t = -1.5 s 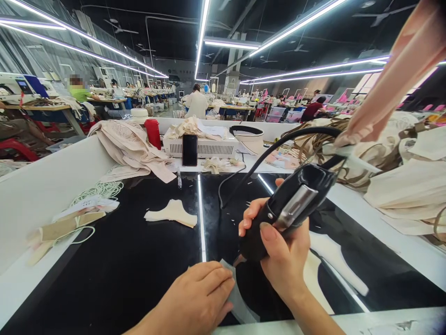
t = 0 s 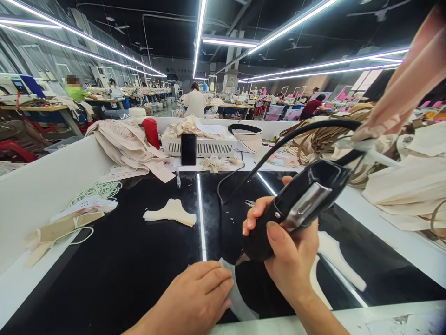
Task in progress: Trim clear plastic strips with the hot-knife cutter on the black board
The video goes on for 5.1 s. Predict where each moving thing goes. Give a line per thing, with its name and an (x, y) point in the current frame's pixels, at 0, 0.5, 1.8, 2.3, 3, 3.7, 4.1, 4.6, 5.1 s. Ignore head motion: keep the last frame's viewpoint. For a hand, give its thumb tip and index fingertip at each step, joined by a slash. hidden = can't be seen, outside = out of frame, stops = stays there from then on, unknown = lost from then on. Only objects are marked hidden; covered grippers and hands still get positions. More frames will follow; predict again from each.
black hot-knife cutter: (296, 206) (289, 210) (290, 202) (306, 218) (339, 238) (341, 241) (348, 251) (330, 225) (260, 213)
clear T-shaped plastic piece: (236, 291) (236, 292) (232, 286) (219, 269) (215, 262) (216, 263) (216, 262) (223, 271) (214, 274)
left hand: (234, 297)/(238, 283) (234, 297)/(239, 283) (228, 288)/(233, 274) (228, 288)/(234, 276) (238, 304)/(243, 292) (239, 308)/(247, 299) (240, 308)/(247, 299) (198, 280)/(204, 261) (194, 289)/(195, 283)
right hand: (263, 218)/(276, 206) (256, 218)/(268, 213) (256, 210)/(269, 204) (274, 232)/(284, 222) (300, 255)/(304, 235) (298, 256)/(305, 236) (297, 263)/(314, 211) (295, 232)/(318, 194) (224, 229)/(243, 191)

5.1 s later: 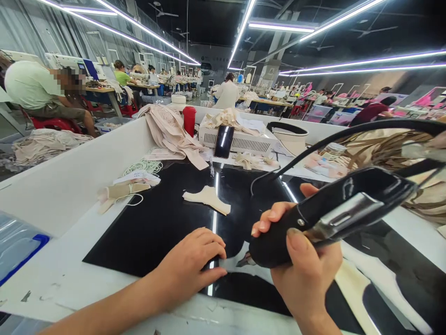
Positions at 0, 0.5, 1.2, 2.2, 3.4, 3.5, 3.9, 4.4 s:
black hot-knife cutter: (333, 214) (300, 211) (313, 212) (314, 218) (316, 230) (323, 229) (358, 212) (344, 216)
clear T-shaped plastic piece: (242, 262) (233, 266) (237, 268) (233, 271) (230, 273) (233, 273) (249, 266) (255, 272)
left hand: (221, 268)/(224, 264) (214, 253)/(223, 255) (221, 273)/(219, 270) (221, 289)/(224, 273) (218, 284)/(224, 275) (218, 283)/(224, 277) (230, 264)/(244, 252) (233, 291)/(253, 255)
right hand: (287, 221)/(304, 189) (261, 220)/(277, 191) (267, 222)/(284, 192) (268, 230)/(281, 197) (269, 240)/(277, 212) (276, 241)/(284, 209) (305, 217)/(312, 200) (297, 222)/(307, 200)

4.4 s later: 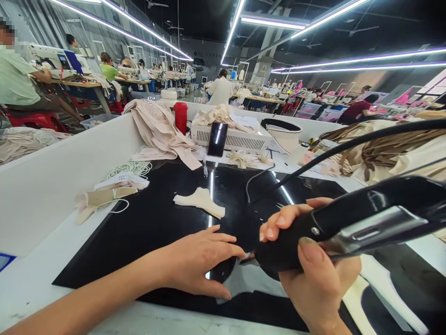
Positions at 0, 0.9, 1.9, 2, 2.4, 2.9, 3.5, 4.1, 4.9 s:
black hot-knife cutter: (352, 225) (351, 246) (395, 237) (394, 237) (383, 246) (357, 232) (347, 235) (343, 249) (356, 270)
clear T-shaped plastic piece: (251, 279) (242, 283) (233, 263) (229, 263) (221, 273) (223, 266) (223, 270) stops
left hand: (229, 301)/(248, 260) (239, 329)/(251, 257) (214, 263)/(210, 267) (208, 248)/(206, 258) (215, 259)/(221, 262) (224, 296)/(234, 262) (225, 321)/(240, 265) (228, 322)/(239, 269) (227, 318)/(239, 263)
right hand: (299, 232)/(308, 205) (296, 253)/(301, 218) (331, 235)/(339, 210) (327, 236)/(336, 212) (317, 249)/(321, 221) (294, 233)/(309, 211) (284, 238)/(302, 214) (284, 254)/(295, 224) (294, 275)/(300, 237)

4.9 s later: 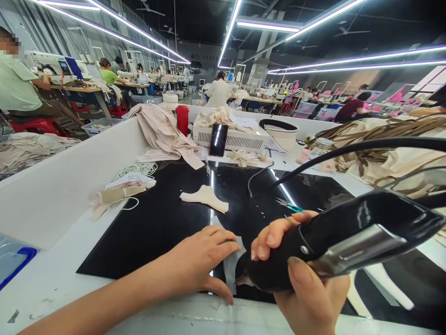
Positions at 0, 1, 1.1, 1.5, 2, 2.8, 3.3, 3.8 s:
black hot-knife cutter: (341, 240) (336, 216) (332, 216) (329, 218) (339, 228) (338, 241) (374, 224) (356, 228)
clear T-shaped plastic piece: (232, 262) (242, 247) (242, 247) (241, 247) (242, 253) (239, 255) (247, 262) (245, 261)
left hand: (235, 303)/(244, 254) (238, 295)/(244, 266) (239, 296)/(244, 266) (239, 291)/(243, 271) (231, 288)/(247, 267) (232, 301)/(249, 268) (242, 304)/(245, 276) (238, 295)/(255, 265)
right hand: (292, 249)/(297, 220) (293, 217)/(306, 201) (288, 219)/(302, 203) (285, 217)/(301, 203) (294, 229)/(306, 209) (287, 243)/(295, 222) (324, 221)/(339, 208) (312, 224)/(328, 210)

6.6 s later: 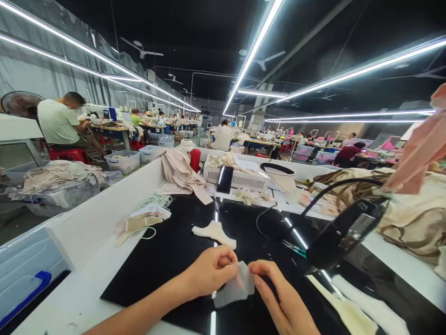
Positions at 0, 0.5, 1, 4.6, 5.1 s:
clear T-shaped plastic piece: (236, 285) (221, 235) (216, 231) hidden hidden
clear T-shaped plastic piece: hidden hidden hidden (353, 316) (420, 327)
left hand: (241, 271)/(234, 270) (220, 232)/(217, 223) (211, 227)/(215, 220) unknown
right hand: (256, 276)/(249, 274) (232, 238)/(229, 243) (225, 233)/(222, 240) (360, 304)/(348, 294) (439, 333)/(415, 315)

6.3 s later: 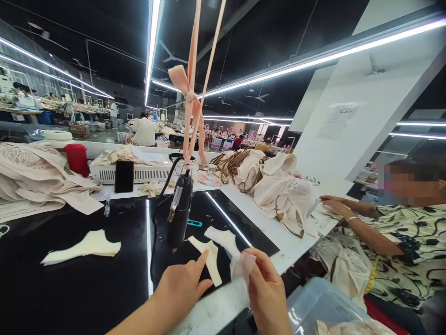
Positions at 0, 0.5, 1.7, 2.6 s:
clear T-shaped plastic piece: (243, 266) (147, 328) (124, 316) (116, 315)
left hand: (204, 278)/(205, 256) (168, 279)/(163, 309) (119, 292)/(121, 301) (117, 275)/(123, 274)
right hand: (246, 255)/(243, 254) (154, 319)/(137, 321) (157, 300)/(154, 311) (185, 286)/(181, 287)

